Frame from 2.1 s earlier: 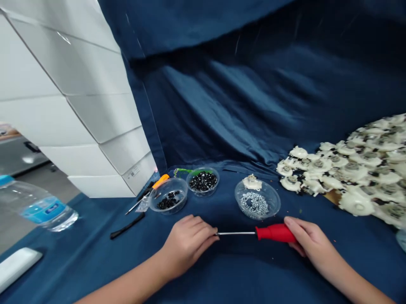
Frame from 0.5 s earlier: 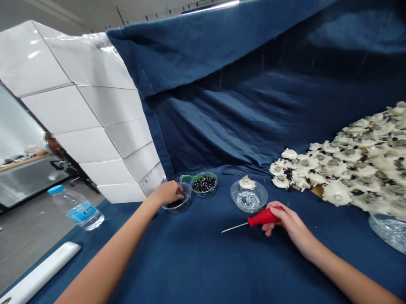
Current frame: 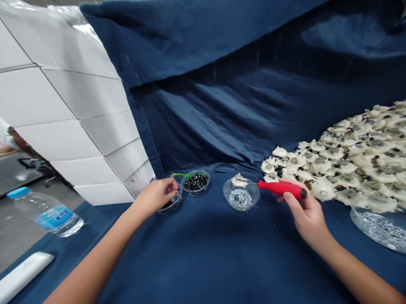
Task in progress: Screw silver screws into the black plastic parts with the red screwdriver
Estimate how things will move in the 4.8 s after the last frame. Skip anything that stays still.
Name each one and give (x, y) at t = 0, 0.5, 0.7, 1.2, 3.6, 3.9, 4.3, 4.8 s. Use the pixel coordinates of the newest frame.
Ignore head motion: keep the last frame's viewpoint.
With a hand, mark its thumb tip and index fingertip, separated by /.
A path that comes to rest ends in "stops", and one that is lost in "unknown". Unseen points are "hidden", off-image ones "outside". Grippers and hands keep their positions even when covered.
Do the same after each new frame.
red screwdriver: (274, 187) (273, 189) (266, 194) (265, 208) hidden hidden (267, 210) (268, 208)
small black plastic part: hidden (218, 220) (216, 217) (214, 216) hidden hidden hidden (213, 213)
silver screw: hidden (232, 188) (225, 196) (219, 218) (221, 231) (222, 235) (225, 228) (222, 215)
left hand: (179, 192)/(178, 192) (220, 219)/(222, 219) (217, 215)/(222, 213) (217, 214)/(220, 219) (219, 236)/(218, 242) (217, 241)/(218, 245) (220, 226)/(221, 230) (215, 214)/(218, 213)
right hand: (283, 193)/(279, 182) (288, 188)/(278, 186) (285, 189)/(269, 193) (278, 199)/(265, 199) unknown

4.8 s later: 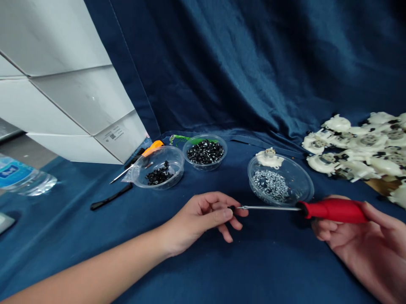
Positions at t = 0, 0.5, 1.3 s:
left hand: (236, 214)/(240, 209) (240, 217)/(232, 209) (240, 222)/(229, 213)

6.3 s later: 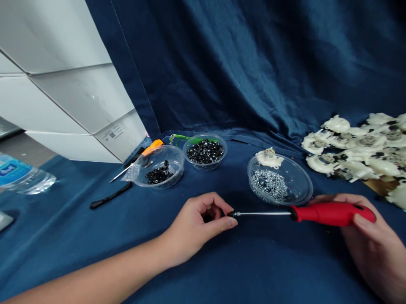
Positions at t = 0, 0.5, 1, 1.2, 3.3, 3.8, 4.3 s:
left hand: (239, 221)/(231, 216) (239, 221)/(231, 215) (237, 217)/(229, 212) (236, 214)/(228, 211) (237, 213)/(228, 211) (237, 218)/(229, 213) (238, 218)/(230, 213)

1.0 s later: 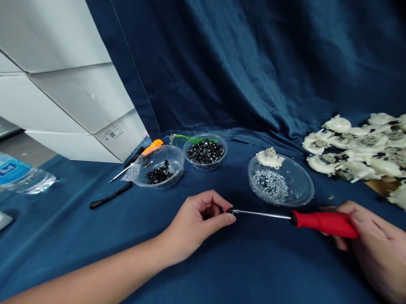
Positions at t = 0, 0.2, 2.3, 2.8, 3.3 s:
right hand: (346, 215)/(335, 213) (343, 215)/(333, 218) (343, 219)/(335, 212) (353, 210)/(342, 233) (339, 213)/(332, 209)

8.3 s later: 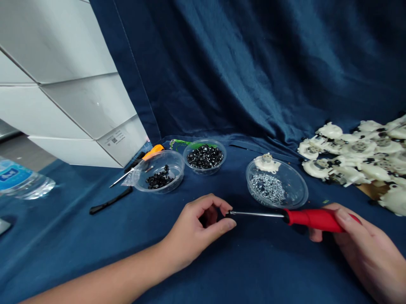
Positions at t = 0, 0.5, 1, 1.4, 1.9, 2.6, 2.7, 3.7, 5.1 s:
red screwdriver: (308, 218) (338, 196) (315, 198) (314, 197) (317, 200) (317, 200) (322, 196) (329, 178) (337, 219)
pile of black plastic parts: (159, 179) (159, 179) (159, 179) (159, 179) (159, 179) (159, 179) (159, 179) (159, 185) (166, 214)
left hand: (236, 223)/(231, 212) (229, 229)/(232, 211) (215, 190)/(239, 183) (201, 152)/(199, 144) (177, 186)/(171, 174) (171, 169)/(175, 164) (172, 170)/(176, 165) (166, 175)/(168, 169) unknown
right hand: (336, 210)/(319, 230) (373, 195)/(339, 206) (357, 197)/(334, 211) (350, 195)/(329, 203) (351, 200)/(332, 205) (361, 202)/(327, 193) (362, 203)/(332, 197) (351, 166)/(340, 172) (361, 234)/(342, 209)

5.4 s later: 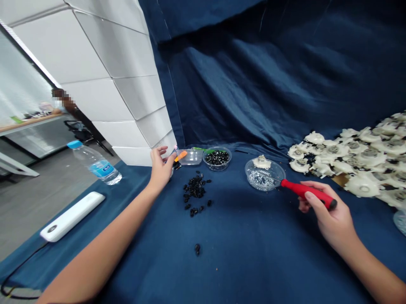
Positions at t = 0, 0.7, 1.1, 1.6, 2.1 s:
pile of black plastic parts: (195, 190) (196, 187) (199, 193) (203, 193) (201, 177)
left hand: (176, 152)/(171, 148) (201, 180)/(197, 168) (203, 223)/(203, 184) (219, 202)/(218, 183) (208, 176)/(208, 174)
right hand: (305, 193)/(302, 184) (304, 194)/(302, 185) (301, 195)/(300, 185) (301, 190)/(306, 181) (303, 181)/(302, 175)

